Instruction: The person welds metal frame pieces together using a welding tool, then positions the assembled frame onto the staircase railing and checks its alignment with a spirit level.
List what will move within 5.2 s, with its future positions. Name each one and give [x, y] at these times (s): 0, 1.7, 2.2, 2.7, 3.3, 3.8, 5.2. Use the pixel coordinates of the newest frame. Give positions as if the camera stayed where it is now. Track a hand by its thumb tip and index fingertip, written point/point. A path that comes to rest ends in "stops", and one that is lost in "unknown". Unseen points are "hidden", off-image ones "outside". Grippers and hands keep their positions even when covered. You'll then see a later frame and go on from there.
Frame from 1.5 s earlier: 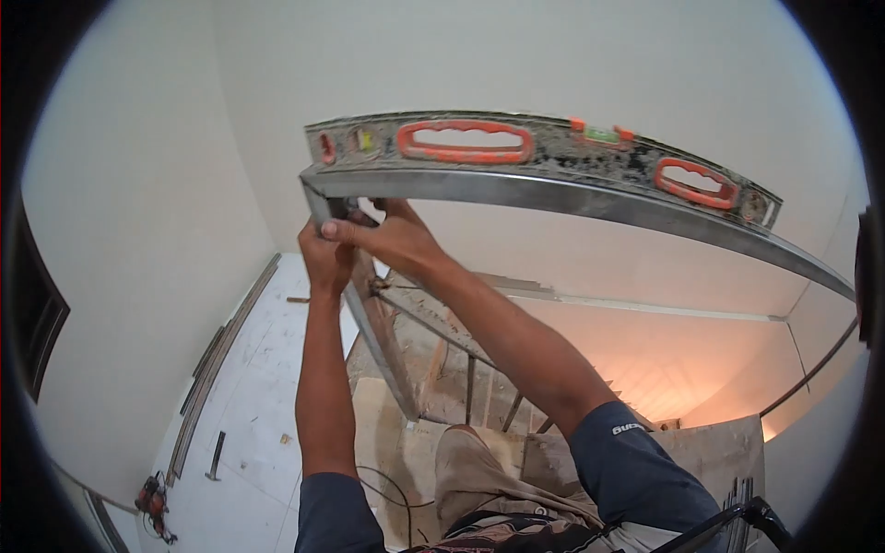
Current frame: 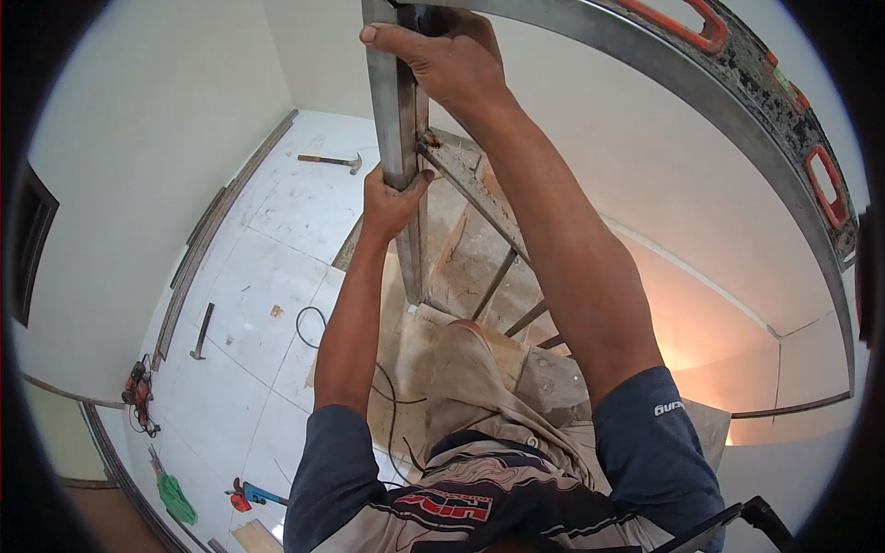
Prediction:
welded steel tube frame: [698, 91] [707, 95] [706, 127] [747, 163] [778, 212] [743, 179] [747, 175]
left hand: [434, 175]/[421, 164] [407, 183]/[401, 165] [443, 188]/[419, 172] unknown
right hand: [368, 31]/[397, 23] [659, 425]/[662, 424] [848, 373]/[834, 356] [855, 340]/[850, 324] stops

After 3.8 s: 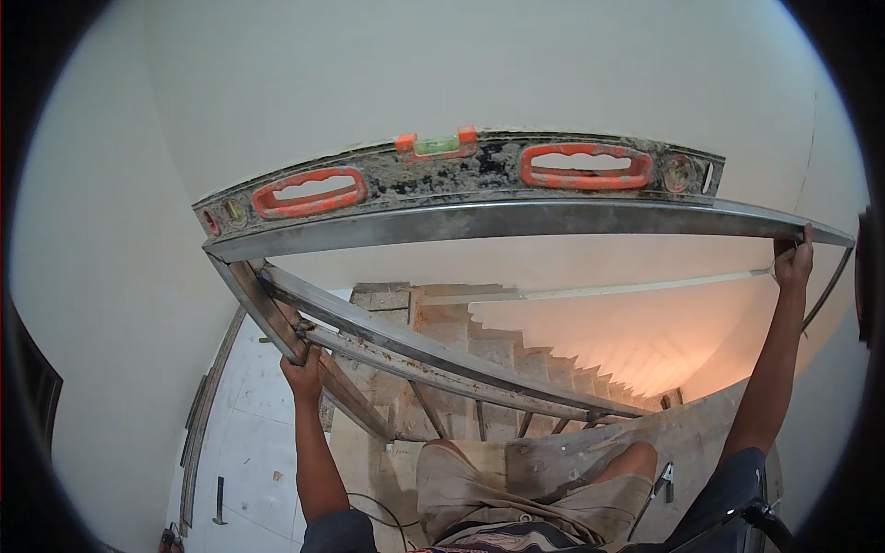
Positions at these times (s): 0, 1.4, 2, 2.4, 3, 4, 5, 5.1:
welded steel tube frame: [553, 217] [551, 212] [552, 211] [553, 210] [563, 209] [326, 395] [289, 352] [290, 351]
right hand: [805, 223]/[793, 220] [803, 219]/[788, 219] [803, 223]/[785, 221] [805, 230]/[783, 230] [802, 243]/[778, 240] [380, 442]/[385, 417] [357, 426]/[376, 409] [357, 426]/[376, 409]

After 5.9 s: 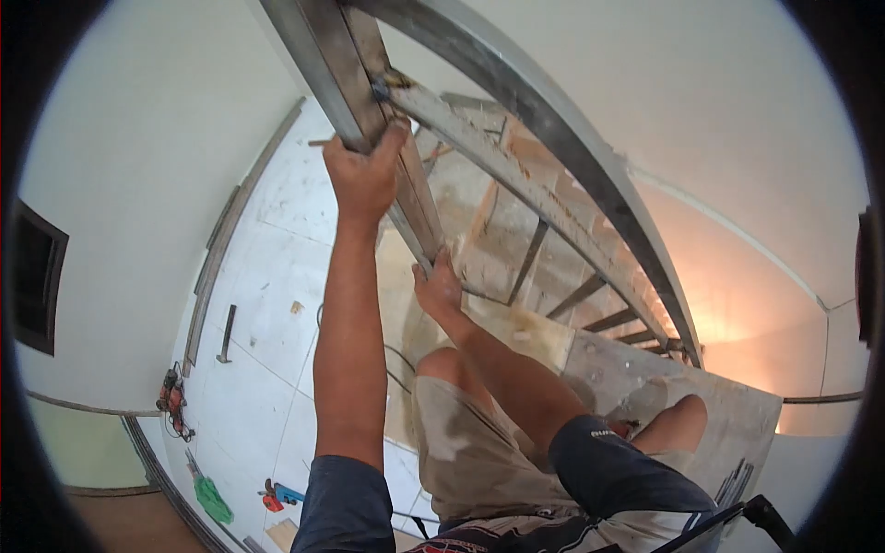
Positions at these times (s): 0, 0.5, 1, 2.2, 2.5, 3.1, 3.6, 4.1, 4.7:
welded steel tube frame: [318, 69] [312, 24] hidden hidden hidden hidden hidden [808, 111] [812, 115]
left hand: [403, 126]/[398, 119] [403, 122]/[399, 119] [402, 123]/[395, 120] [403, 125]/[395, 120] [402, 127]/[390, 121] [405, 129]/[384, 110] [379, 130]/[385, 138] [333, 127]/[382, 114] [337, 125]/[378, 137]
right hand: [417, 267]/[448, 247] [416, 264]/[448, 249] [416, 264]/[447, 250] [427, 277]/[451, 256] [382, 162]/[432, 65] [265, 44]/outside [273, 47]/outside [417, 74]/outside [664, 305]/[694, 277]

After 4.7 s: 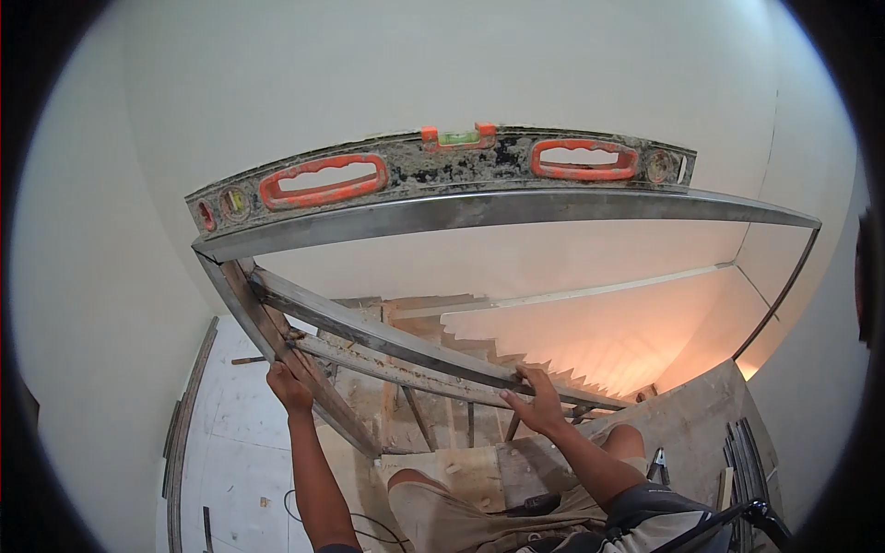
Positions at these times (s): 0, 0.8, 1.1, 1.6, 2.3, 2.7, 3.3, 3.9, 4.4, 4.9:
welded steel tube frame: [553, 205] [545, 215] [545, 217] [554, 218] [551, 225] [537, 224] [450, 135] hidden hidden hidden
left hand: [274, 364]/[295, 365] [274, 367]/[295, 355] [274, 367]/[295, 354] [274, 367]/[297, 356] [275, 367]/[297, 357] [275, 368]/[295, 358] [310, 363]/[293, 355] [333, 361]/[311, 343] [346, 377]/[316, 354] unknown
right hand: [504, 396]/[519, 367] [516, 406]/[529, 378] [516, 407]/[529, 379] [514, 406]/[529, 377] [511, 410]/[529, 377] [512, 411]/[530, 376] [529, 429]/[543, 399] [651, 521]/[659, 524] [647, 503]/[654, 501] unknown

